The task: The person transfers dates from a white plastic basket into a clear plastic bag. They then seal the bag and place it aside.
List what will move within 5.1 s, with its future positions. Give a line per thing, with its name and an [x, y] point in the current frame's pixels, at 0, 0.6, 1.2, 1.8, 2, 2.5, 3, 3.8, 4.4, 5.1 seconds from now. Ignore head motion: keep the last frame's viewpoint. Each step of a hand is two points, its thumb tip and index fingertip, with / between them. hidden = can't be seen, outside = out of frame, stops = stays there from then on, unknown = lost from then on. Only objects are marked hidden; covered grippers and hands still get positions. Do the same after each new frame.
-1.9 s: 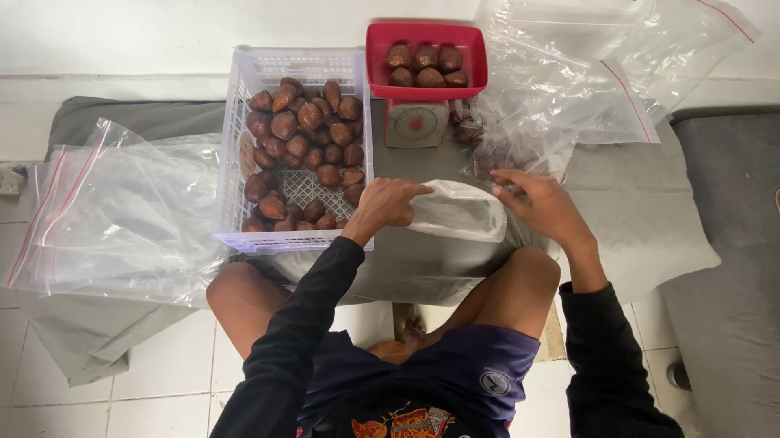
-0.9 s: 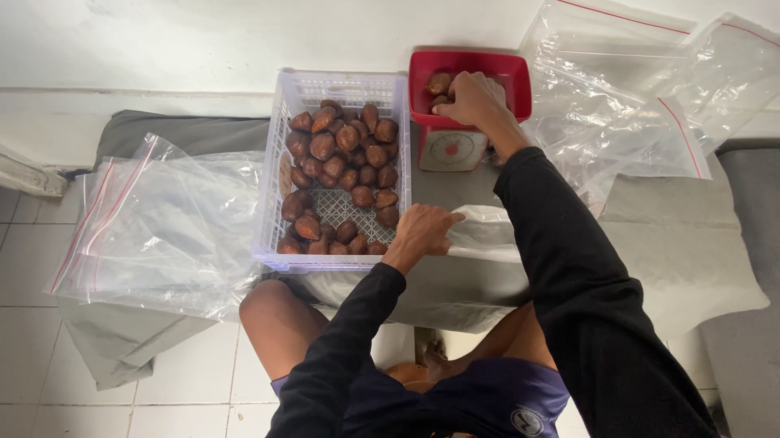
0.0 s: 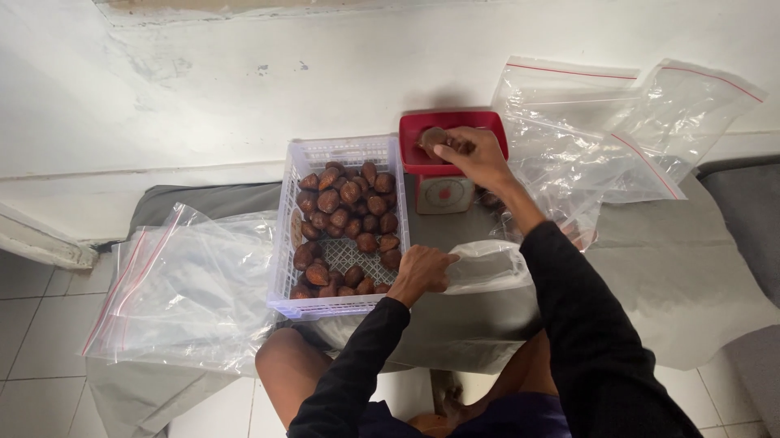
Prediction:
brown date-like fruit: [433, 140] [471, 274] [453, 273] [448, 272] hidden hidden hidden hidden hidden hidden
brown date-like fruit: [455, 156] [455, 156] [455, 156] [455, 156] [455, 156] [453, 156] [450, 150] [475, 265] [455, 265] [455, 263]
right hand: [437, 148]/[441, 136] [465, 283]/[477, 264] [450, 281]/[454, 259] [459, 270]/[457, 265] [471, 221]/[473, 214] [448, 159]/[459, 146] [441, 157]/[458, 151] [468, 269]/[481, 256] [457, 272]/[466, 260] [485, 171]/[496, 155]

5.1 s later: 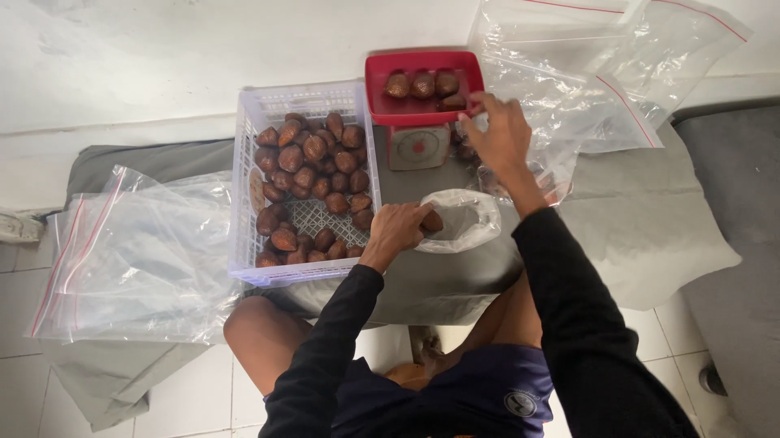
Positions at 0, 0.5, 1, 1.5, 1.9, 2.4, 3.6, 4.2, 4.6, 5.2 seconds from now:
brown date-like fruit: [452, 102] [448, 103] [449, 213] [443, 233] stops
brown date-like fruit: [397, 85] [397, 85] [397, 85] [397, 85] [397, 85] [396, 85] [462, 184] [448, 208] stops
left hand: [416, 230]/[429, 206] [415, 226]/[423, 215] [417, 238]/[425, 202] [421, 245]/[425, 201] [417, 227]/[424, 202] [415, 220]/[424, 206] [416, 221]/[422, 205] [415, 224]/[421, 202] [415, 220]/[417, 208] [418, 220]/[416, 217]
right hand: [461, 121]/[473, 102] [441, 107]/[465, 92] [443, 224]/[452, 208] [442, 245]/[446, 224] [444, 207]/[450, 195] [405, 100]/[404, 71] [462, 181]/[466, 178] [439, 215]/[457, 204] [454, 193]/[467, 193] [424, 98]/[420, 72]

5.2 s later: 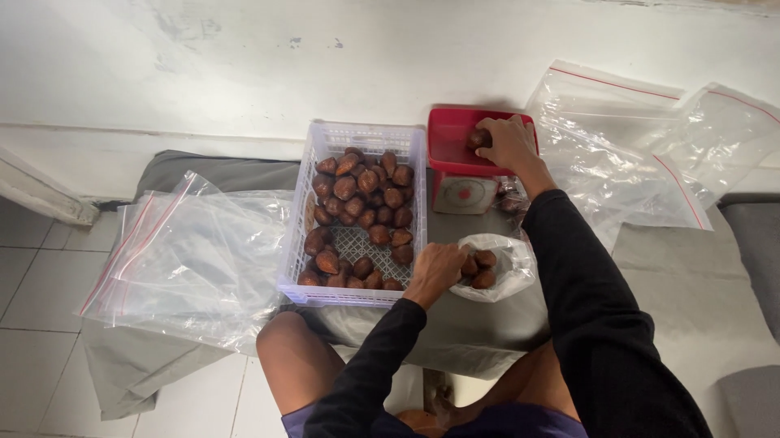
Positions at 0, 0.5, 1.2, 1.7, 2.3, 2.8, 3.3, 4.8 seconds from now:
brown date-like fruit: [479, 139] [477, 137] [504, 250] [506, 253] [500, 257] stops
brown date-like fruit: [500, 141] [500, 141] [500, 141] [500, 141] [500, 141] [500, 141] [500, 141] [505, 258]
left hand: [458, 264]/[456, 261] [459, 262]/[464, 252] [462, 280]/[463, 246] [462, 283]/[464, 246] [461, 283]/[462, 247] [453, 276]/[463, 244] [455, 273]/[461, 245] [457, 279]/[463, 240]
right hand: [480, 152]/[479, 128] [474, 151]/[481, 130] [498, 256]/[506, 236] [496, 252]/[515, 250] [499, 265]/[510, 253] [504, 274]/[513, 256] [515, 210]/[522, 209] [507, 267]/[516, 251]

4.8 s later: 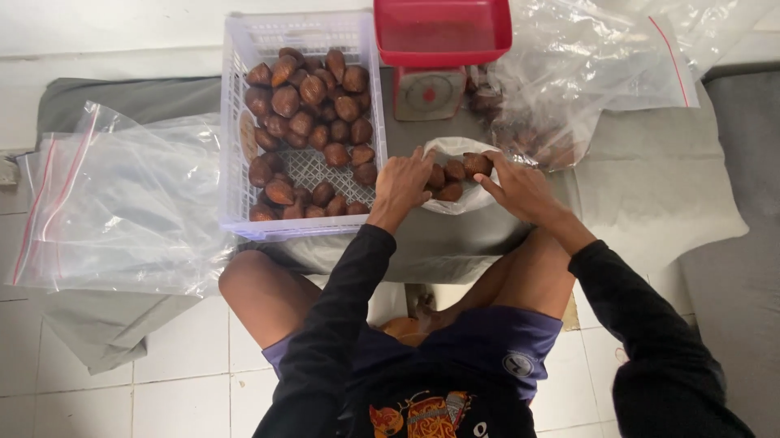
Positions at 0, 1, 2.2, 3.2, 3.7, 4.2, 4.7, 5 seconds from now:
clear plastic zip bag: [461, 176] [464, 177] [459, 181] [464, 188] [466, 187] [470, 192] [477, 200] [482, 204]
brown date-like fruit: [435, 176] [435, 176] [435, 176] [434, 180] [437, 180] [441, 183] [457, 200] [459, 201]
brown date-like fruit: [448, 192] [448, 192] [448, 192] [451, 196] [452, 196] [457, 201] [479, 214] [479, 217]
brown date-like fruit: [455, 170] [455, 170] [455, 170] [457, 176] [457, 176] [461, 180] [479, 193] [481, 196]
brown date-like fruit: [476, 168] [476, 168] [476, 168] [479, 174] [481, 173] [484, 178] [499, 186] [501, 189]
brown date-like fruit: [478, 165] [481, 183] [478, 188] [477, 191] [478, 192] [480, 195] [497, 203] [498, 207]
left hand: [427, 195]/[431, 151] [429, 183]/[432, 153] [405, 180]/[426, 133] [417, 178]/[411, 170] [421, 179]/[414, 172] [428, 180]/[423, 177] [444, 189]/[431, 191] [436, 207]/[434, 196]
right hand: [480, 176]/[489, 156] [481, 190]/[492, 174] [493, 185]/[505, 178] [499, 177]/[504, 181] [509, 170]/[512, 171] [510, 175]/[514, 174] [517, 176]/[523, 176] [521, 189]/[528, 186]

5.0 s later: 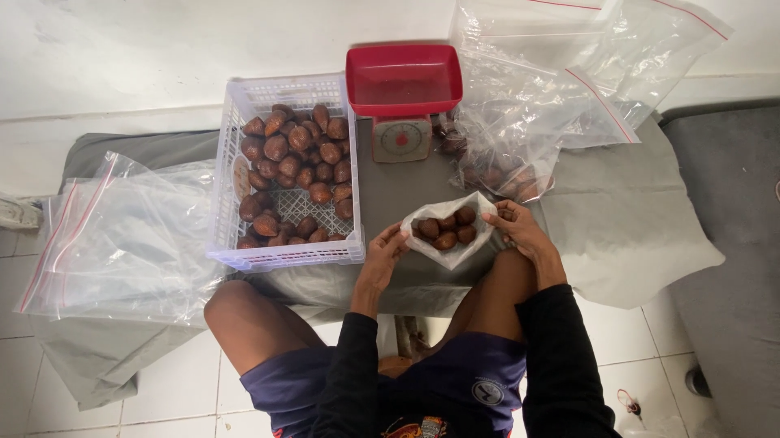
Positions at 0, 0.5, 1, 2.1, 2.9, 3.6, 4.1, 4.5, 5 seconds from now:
clear plastic zip bag: [448, 230] [449, 236] [450, 234] [440, 207] [447, 200] [449, 209] [442, 208] [444, 211] [447, 205]
brown date-like fruit: [428, 227] [426, 232] [424, 233] [415, 204] [422, 200] stops
brown date-like fruit: [445, 241] [444, 243] [444, 245] [425, 221] [431, 217] [434, 224] hidden hidden hidden
brown date-like fruit: [447, 223] [446, 226] [445, 229] [434, 207] [441, 203] stops
brown date-like fruit: [466, 234] [466, 238] [465, 241] [445, 226] [447, 220] [453, 226] hidden hidden hidden
left hand: [406, 232]/[406, 224] [415, 237]/[404, 225] [398, 232]/[398, 226] [400, 178]/[395, 173] [410, 172]/[411, 165] [417, 188]/[414, 180] [397, 190]/[393, 179] [390, 180]/[386, 172] [410, 172]/[393, 179]
right hand: [482, 215]/[491, 213] [485, 221]/[498, 220] [502, 221]/[510, 220] [479, 211]/[483, 220] [491, 213]/[491, 208] [488, 213]/[494, 215] [486, 221]/[496, 221] [506, 222]/[512, 217] [498, 210]/[498, 214]

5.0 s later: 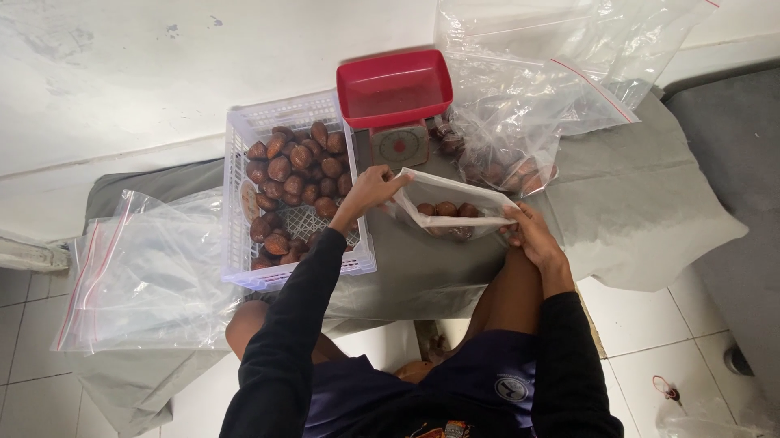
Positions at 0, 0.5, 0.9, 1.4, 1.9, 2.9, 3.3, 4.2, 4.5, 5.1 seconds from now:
left hand: [409, 179]/[395, 188] [408, 177]/[405, 182] [411, 184]/[405, 182] [404, 192]/[397, 184] [392, 191]/[390, 183] [383, 180]/[380, 178] [405, 170]/[406, 176] [404, 195]/[397, 188] [398, 192]/[389, 185] [381, 172]/[379, 166]
right hand: [503, 206]/[503, 211] [511, 206]/[508, 206] [511, 209]/[513, 208] [507, 223]/[515, 224] [513, 219]/[524, 217] [517, 199]/[519, 202] [527, 185]/[513, 197] [507, 202]/[515, 203] [508, 207]/[520, 207] [534, 199]/[537, 198]

